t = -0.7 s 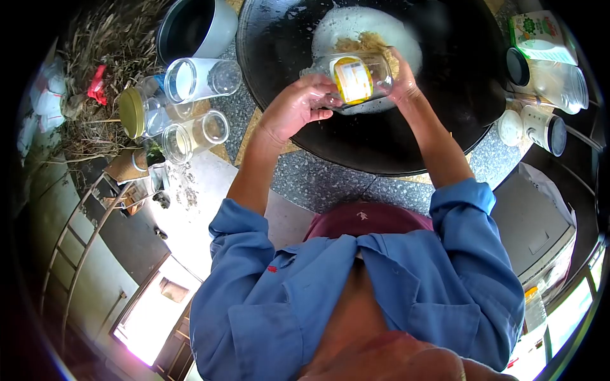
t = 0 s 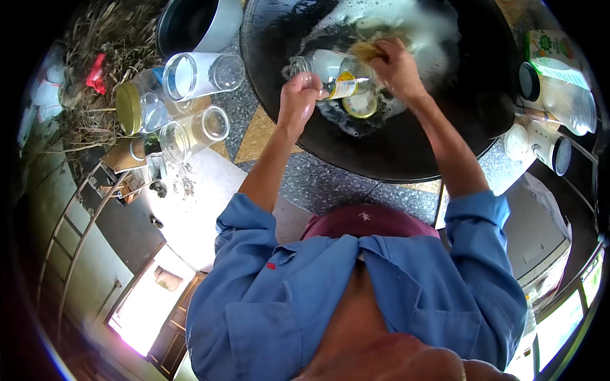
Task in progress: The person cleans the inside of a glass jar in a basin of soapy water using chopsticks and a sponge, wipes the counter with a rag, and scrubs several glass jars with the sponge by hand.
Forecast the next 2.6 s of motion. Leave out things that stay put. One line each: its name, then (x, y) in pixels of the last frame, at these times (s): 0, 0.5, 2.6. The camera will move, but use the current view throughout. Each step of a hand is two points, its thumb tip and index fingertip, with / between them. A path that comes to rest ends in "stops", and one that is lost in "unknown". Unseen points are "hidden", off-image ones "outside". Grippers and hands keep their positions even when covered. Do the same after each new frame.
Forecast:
clear glass jar with yellow label: (334, 75) (353, 94) (368, 97)
tan loofah sponge: (368, 51) (314, 51) (357, 51)
left hand: (319, 92)/(321, 86) (328, 96)/(332, 84) (325, 110)/(325, 103)
right hand: (373, 60)/(371, 51) (319, 53)/(323, 53) (363, 54)/(353, 54)

